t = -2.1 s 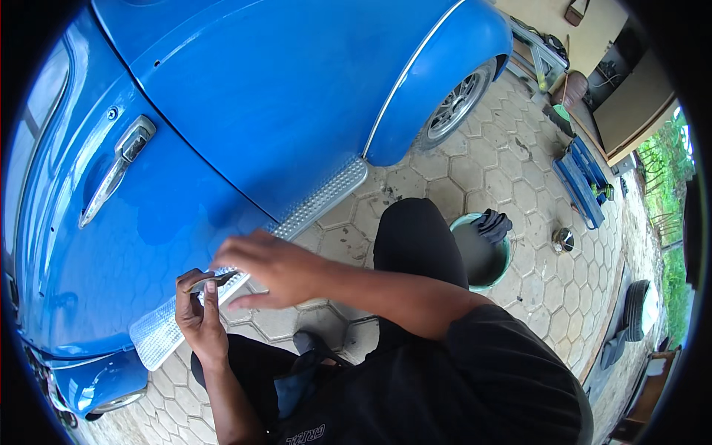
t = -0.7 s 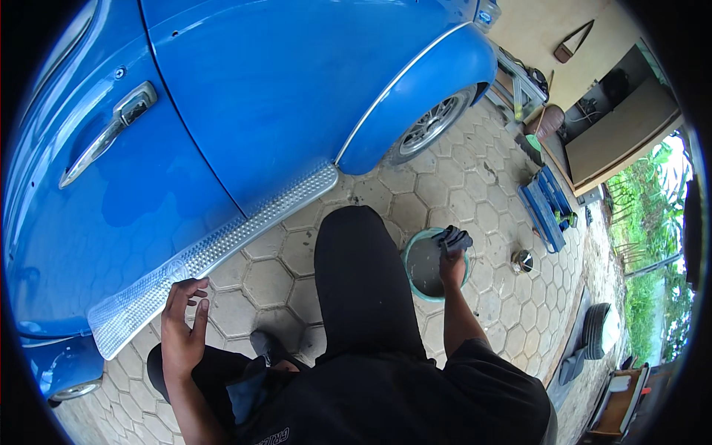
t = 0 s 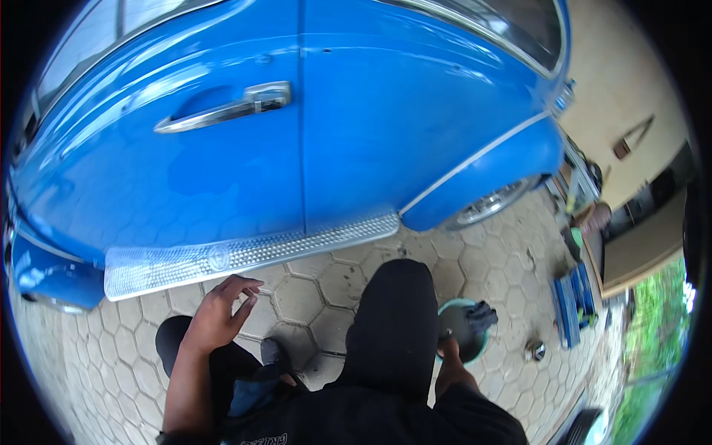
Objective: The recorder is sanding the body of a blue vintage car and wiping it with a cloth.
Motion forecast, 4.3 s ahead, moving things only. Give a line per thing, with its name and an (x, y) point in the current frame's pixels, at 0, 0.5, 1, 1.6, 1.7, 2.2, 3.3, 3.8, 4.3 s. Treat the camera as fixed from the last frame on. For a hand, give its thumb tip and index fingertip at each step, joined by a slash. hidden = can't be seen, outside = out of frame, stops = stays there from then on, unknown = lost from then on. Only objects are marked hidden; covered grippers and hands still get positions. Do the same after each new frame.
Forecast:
gray sandpaper pad: (444, 337) (454, 328) (466, 329) (459, 334) (455, 337) (453, 343) (489, 308) (441, 192) (425, 188)
left hand: (253, 301)/(258, 284) (255, 305)/(257, 292) (261, 306)/(264, 292) (296, 298)/(317, 260) (334, 266)/(371, 225) (385, 189)/(422, 159) (304, 327)/(322, 290) (326, 309)/(334, 271) (273, 325)/(274, 294)
right hand: (439, 347)/(441, 342) (449, 325)/(451, 328) (460, 326)/(467, 327) (453, 336)/(460, 336) (449, 339)/(457, 337) (447, 341)/(454, 338) (491, 308)/(488, 308) (437, 190)/(438, 186) (421, 183)/(433, 175)

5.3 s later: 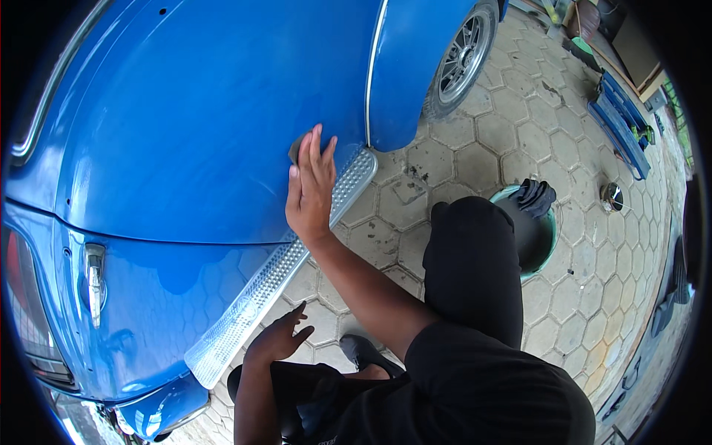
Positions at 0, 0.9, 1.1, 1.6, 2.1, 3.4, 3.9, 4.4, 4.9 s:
gray sandpaper pad: (299, 150) (288, 111) (286, 122) (271, 136) (274, 132) (291, 108) (276, 140) (275, 130) (289, 117)
left hand: (313, 331)/(301, 304) (309, 324)/(297, 295) (303, 316)/(291, 289) (212, 308)/(210, 294) (63, 281)/(34, 256) (61, 275)/(30, 250) (60, 276)/(29, 256) (60, 275)/(30, 258) (59, 278)/(32, 262)
right hand: (293, 160)/(307, 123) (284, 130)/(300, 96) (280, 138)/(297, 102) (268, 148)/(283, 105) (274, 153)/(285, 116) (282, 138)/(298, 98) (273, 148)/(286, 107) (269, 146)/(286, 104) (285, 138)/(300, 100)

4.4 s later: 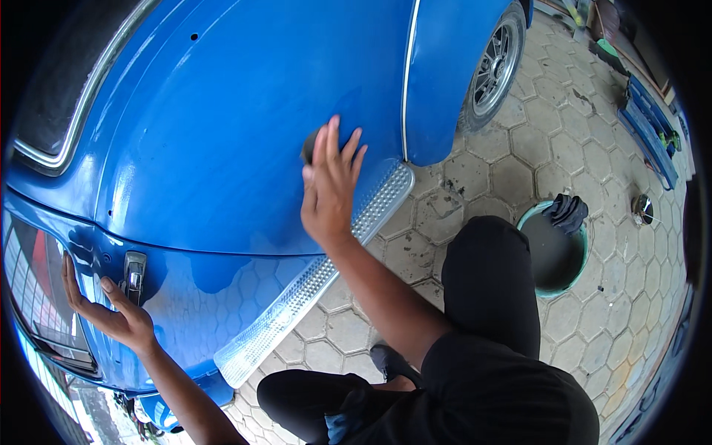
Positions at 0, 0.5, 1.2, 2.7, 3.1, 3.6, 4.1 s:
gray sandpaper pad: (314, 148) (327, 135) (350, 123) (369, 162) (371, 153) (373, 141) (299, 70)
right hand: (308, 164)/(325, 123) (324, 156)/(338, 118) (338, 137)/(355, 102) (356, 170)/(382, 153) (344, 176)/(369, 158) (352, 161)/(375, 138) (279, 117)/(301, 68)

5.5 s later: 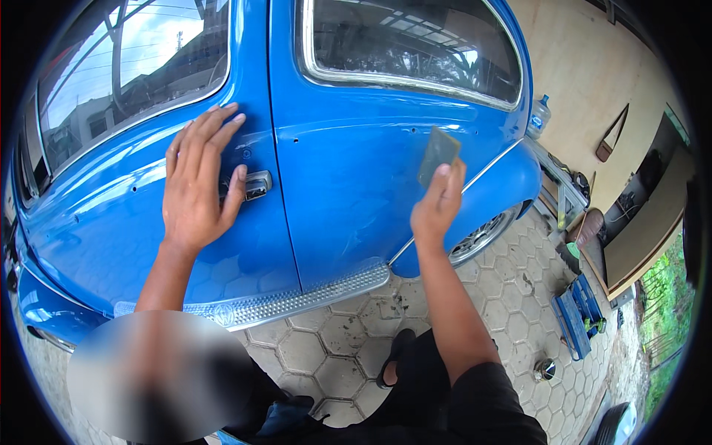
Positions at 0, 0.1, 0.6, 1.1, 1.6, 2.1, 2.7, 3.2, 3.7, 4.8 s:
gray sandpaper pad: (439, 157) (454, 170) (438, 182) (399, 180) (390, 148) (378, 147) (354, 151) (395, 138) (369, 144) (383, 149)
left hand: (241, 169)/(245, 120) (284, 191)/(293, 133) (382, 232)/(403, 196) (341, 341)/(346, 308) (331, 356)/(333, 321) (326, 361)/(329, 325) (329, 366)/(334, 332) (329, 372)/(335, 339) (337, 381)/(346, 349) (341, 241)/(353, 214)
right hand: (440, 171)/(433, 155) (457, 177)/(443, 169) (428, 177)/(439, 171) (393, 166)/(395, 169) (369, 142)/(392, 142) (368, 131)/(391, 134) (351, 136)/(372, 136) (376, 127)/(391, 131) (361, 133)/(381, 133) (367, 139)/(385, 143)

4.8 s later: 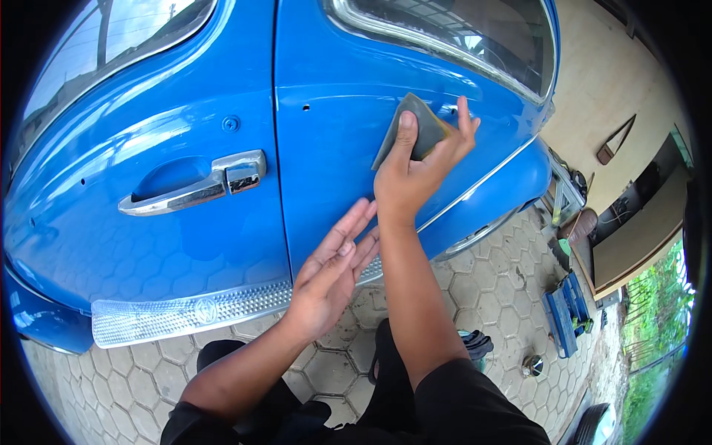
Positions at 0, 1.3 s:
gray sandpaper pad: (414, 131) (436, 119)
left hand: (355, 246)/(365, 207) (334, 364)/(337, 326)
right hand: (396, 115)/(415, 124) (421, 106)/(437, 112)

